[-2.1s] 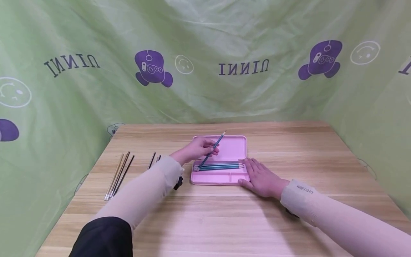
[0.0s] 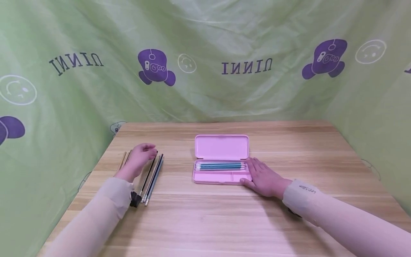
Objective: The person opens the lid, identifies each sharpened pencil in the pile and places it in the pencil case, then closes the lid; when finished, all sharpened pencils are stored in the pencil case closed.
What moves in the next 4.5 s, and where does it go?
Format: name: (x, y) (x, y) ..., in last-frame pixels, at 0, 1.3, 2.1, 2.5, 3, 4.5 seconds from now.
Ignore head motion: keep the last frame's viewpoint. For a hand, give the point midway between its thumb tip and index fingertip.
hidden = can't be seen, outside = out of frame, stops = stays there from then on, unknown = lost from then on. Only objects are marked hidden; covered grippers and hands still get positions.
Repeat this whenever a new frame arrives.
orange pencil: (152, 178) (152, 178) (158, 167) (168, 163) (190, 152) (221, 156)
left hand: (155, 149) (156, 167) (161, 154) (170, 149) (197, 141) (224, 158)

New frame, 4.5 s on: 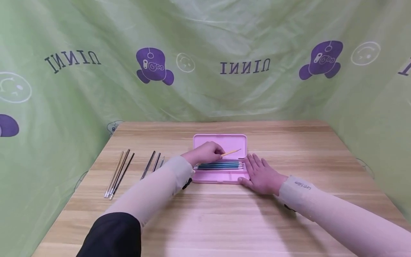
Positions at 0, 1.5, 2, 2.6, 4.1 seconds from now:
orange pencil: (220, 156) (219, 168) stops
light blue pencil: (156, 177) (156, 177) (156, 177) (155, 178) (159, 164)
left hand: (223, 158) (174, 145) (157, 160) (158, 167) (165, 146)

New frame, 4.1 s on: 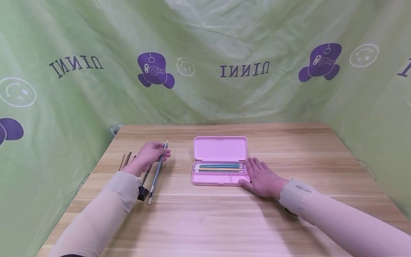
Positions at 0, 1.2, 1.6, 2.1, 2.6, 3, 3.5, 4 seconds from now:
light blue pencil: (160, 166) (171, 148) (185, 152) (211, 155) (221, 158) (221, 163) (221, 167) (219, 167)
left hand: (166, 148) (173, 142) (190, 145) (215, 155) (225, 160) (227, 165) (226, 167) (205, 134)

